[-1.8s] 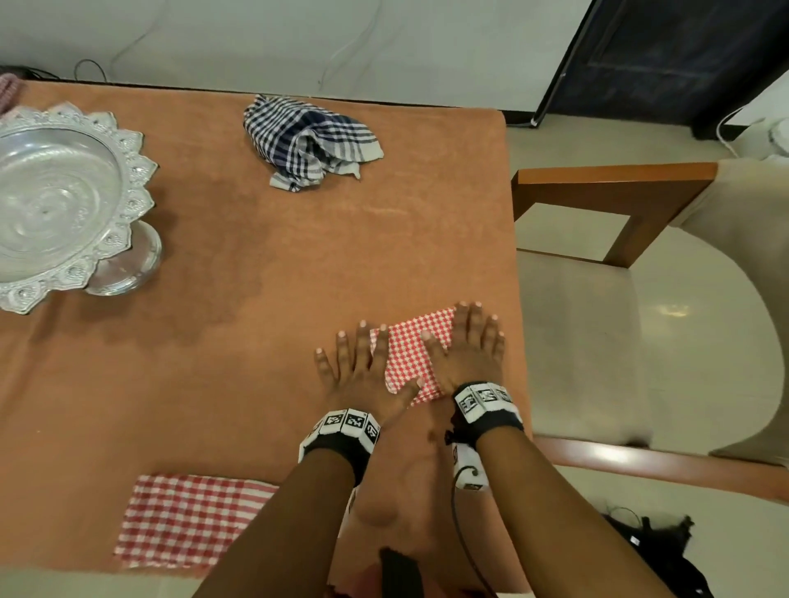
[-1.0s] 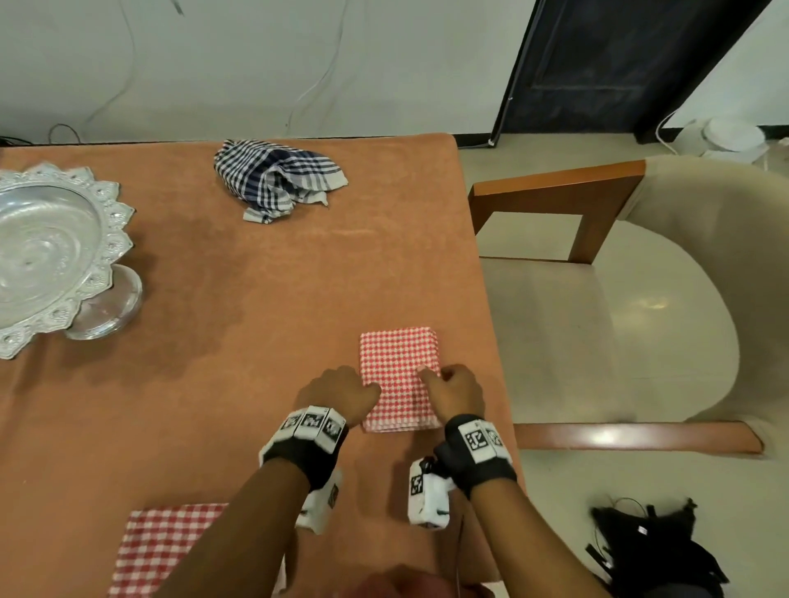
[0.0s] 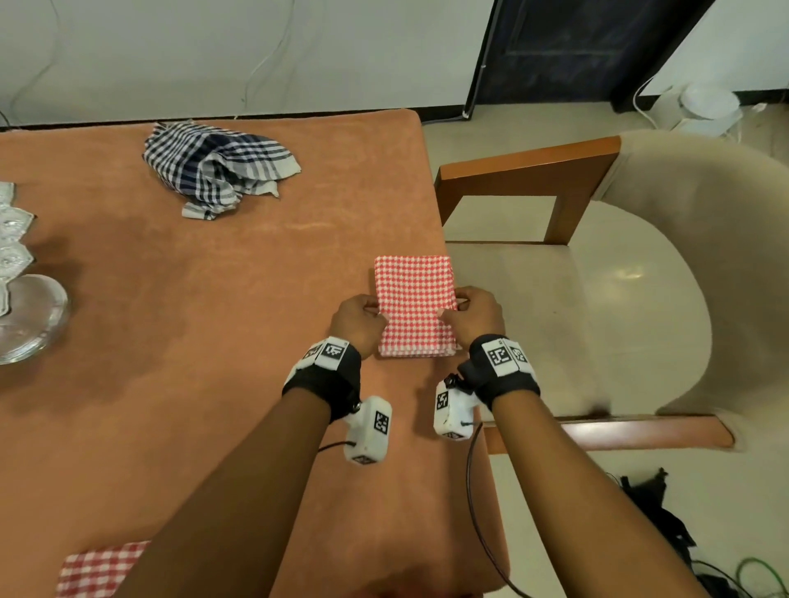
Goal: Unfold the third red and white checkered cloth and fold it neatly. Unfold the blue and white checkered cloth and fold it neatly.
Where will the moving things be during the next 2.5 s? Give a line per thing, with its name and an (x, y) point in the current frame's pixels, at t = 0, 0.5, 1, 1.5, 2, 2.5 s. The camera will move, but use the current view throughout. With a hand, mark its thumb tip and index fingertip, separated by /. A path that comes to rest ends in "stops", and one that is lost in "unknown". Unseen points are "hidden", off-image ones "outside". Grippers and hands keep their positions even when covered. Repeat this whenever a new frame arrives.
small-check red and white cloth: (415, 306) (419, 293) (371, 298) (200, 250) stops
blue and white checkered cloth: (216, 166) (216, 166) (216, 166) (216, 166) (203, 159) (189, 155)
left hand: (386, 315)/(381, 305) (387, 311)/(376, 304) (346, 348)/(348, 342) (223, 220)/(218, 213) (217, 189)/(224, 199) (150, 200)/(153, 196)
right hand: (441, 308)/(447, 293) (446, 297)/(452, 290) (430, 288)/(444, 265) (289, 201)/(284, 190) (261, 184)/(264, 174) (264, 134)/(270, 136)

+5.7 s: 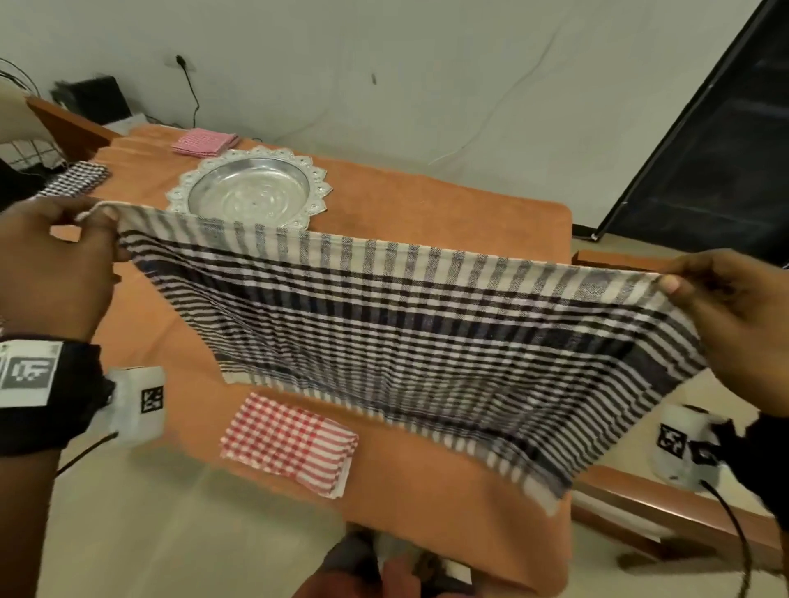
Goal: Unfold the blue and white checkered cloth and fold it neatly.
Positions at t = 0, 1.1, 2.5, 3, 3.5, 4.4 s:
small-check red and white cloth: (542, 320) (542, 320) (542, 320) (542, 320) (542, 320) (553, 339)
blue and white checkered cloth: (401, 345) (421, 333) (368, 339) (364, 339) (360, 330) (372, 333)
left hand: (84, 228)/(91, 234) (311, 299)/(311, 308) (230, 352)/(230, 350) (219, 350)/(212, 363) (290, 350)/(282, 339) (377, 362)/(371, 337)
right hand: (653, 279)/(646, 275) (526, 282)/(532, 274) (322, 242)/(330, 231) (332, 234)/(338, 229) (494, 298)/(497, 293) (566, 352)/(570, 357)

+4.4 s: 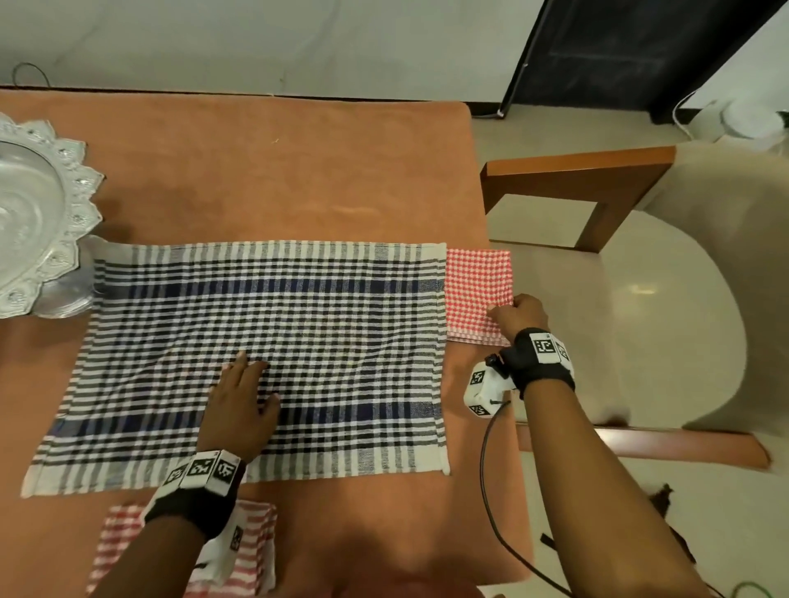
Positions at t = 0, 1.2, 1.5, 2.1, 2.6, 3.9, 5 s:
small-check red and white cloth: (477, 295) (455, 193) stops
blue and white checkered cloth: (259, 360) (259, 360) (259, 360) (259, 360) (259, 360) (326, 362) (302, 362)
left hand: (276, 394)/(260, 362) (425, 468)/(417, 480) (440, 482)/(425, 486) (212, 308)/(207, 293) (340, 448)/(336, 443) (402, 438)/(402, 444) (213, 270)/(192, 248)
right hand: (494, 309)/(499, 310) (475, 197)/(487, 192) (481, 212)/(497, 205) (359, 280)/(375, 267) (452, 277)/(467, 275) (478, 247)/(482, 252) (420, 278)/(448, 251)

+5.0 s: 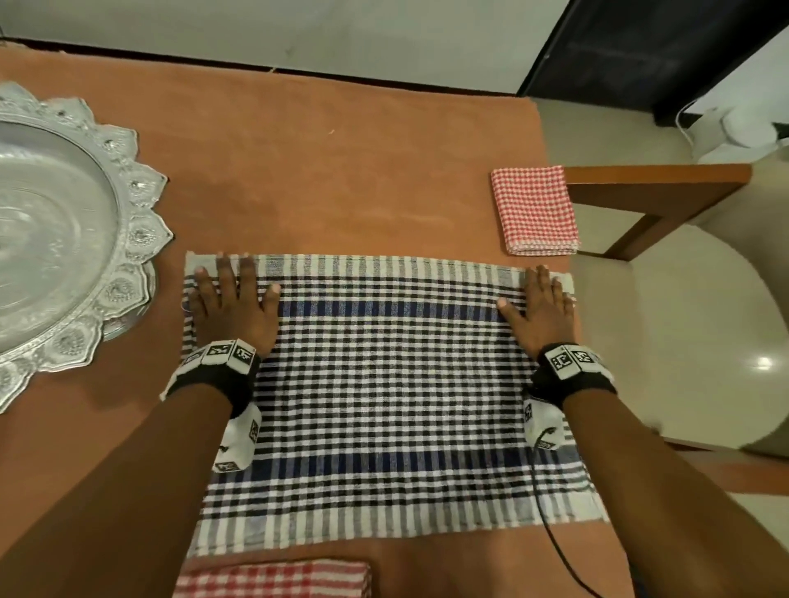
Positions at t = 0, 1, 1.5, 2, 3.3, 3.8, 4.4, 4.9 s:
blue and white checkered cloth: (388, 395) (388, 395) (388, 395) (388, 395) (388, 395) (416, 398) (439, 398) (451, 389)
left hand: (272, 286)/(242, 258) (293, 335)/(264, 301) (324, 430)/(303, 377) (274, 412)/(248, 370) (192, 508)/(160, 475) (250, 507)/(253, 478) (352, 548)/(363, 525) outside/(490, 585)
right hand: (503, 300)/(529, 269) (502, 342)/(539, 312) (430, 418)/(453, 369) (520, 414)/(559, 378) (529, 473)/(545, 446) (357, 440)/(363, 414) (378, 345)/(397, 321) (476, 319)/(457, 292)

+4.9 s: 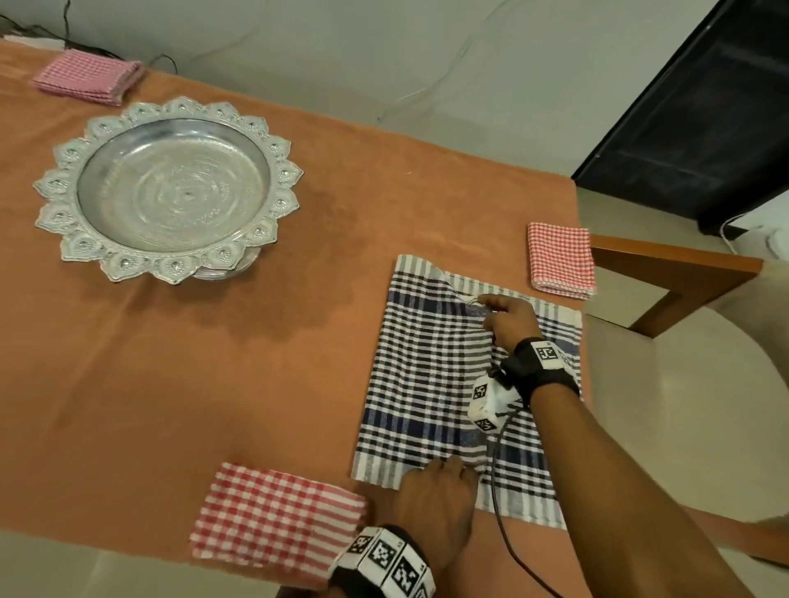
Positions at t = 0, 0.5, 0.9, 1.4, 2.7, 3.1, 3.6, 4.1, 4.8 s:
blue and white checkered cloth: (462, 388) (484, 393) (489, 392) (495, 392) (480, 350) (512, 352) (446, 452) (438, 379) (425, 377)
left hand: (456, 576)/(466, 537) (540, 513)/(540, 499) (569, 532)/(568, 529) (572, 486)/(546, 472) (338, 343)/(338, 341) (290, 259)/(298, 245) (296, 297)/(306, 290) (361, 260)/(357, 253) (392, 318)/(383, 287)
right hand: (494, 325)/(482, 302) (534, 310)/(528, 297) (576, 323)/(581, 296) (582, 308)/(579, 292) (613, 234)/(607, 230) (784, 334)/(787, 328) (688, 392)/(686, 392) (567, 309)/(559, 302) (465, 337)/(486, 309)

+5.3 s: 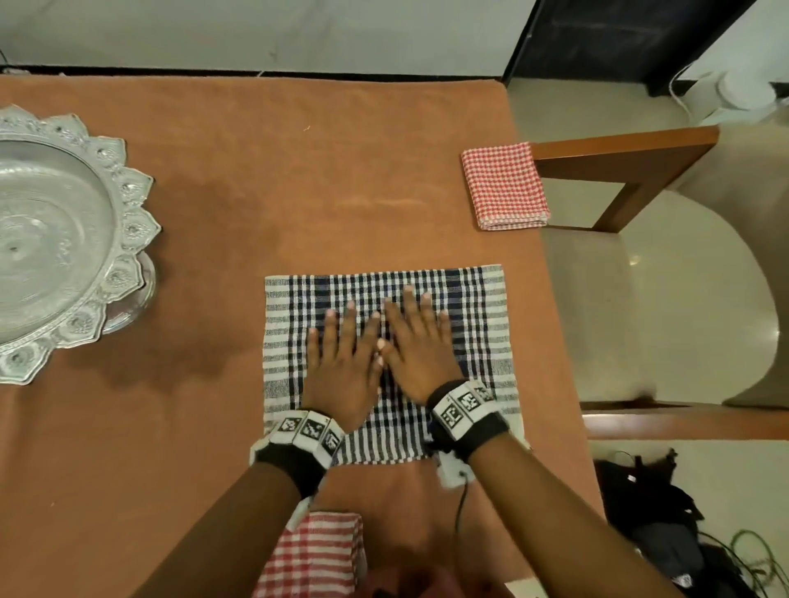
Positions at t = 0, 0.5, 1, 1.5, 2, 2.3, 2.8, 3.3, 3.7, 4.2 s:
blue and white checkered cloth: (387, 364) (387, 364) (387, 364) (387, 364) (393, 374) (410, 372) (421, 356) (431, 356) (448, 350) (455, 357)
left hand: (377, 356)/(365, 312) (323, 371)/(300, 333) (371, 444)/(343, 396) (309, 437)/(275, 406) (280, 446)/(281, 453) (346, 434)/(348, 427) (421, 441)/(419, 427) (495, 465)/(498, 460) (539, 485)/(540, 475) (444, 443)/(410, 418)
right hand: (386, 339)/(392, 298) (454, 355)/(480, 320) (393, 435)/(407, 385) (451, 421)/(472, 380) (402, 428)/(412, 396) (401, 398)/(401, 393) (412, 349)/(428, 319) (462, 305)/(463, 267) (502, 305)/(502, 266) (488, 282)/(477, 248)

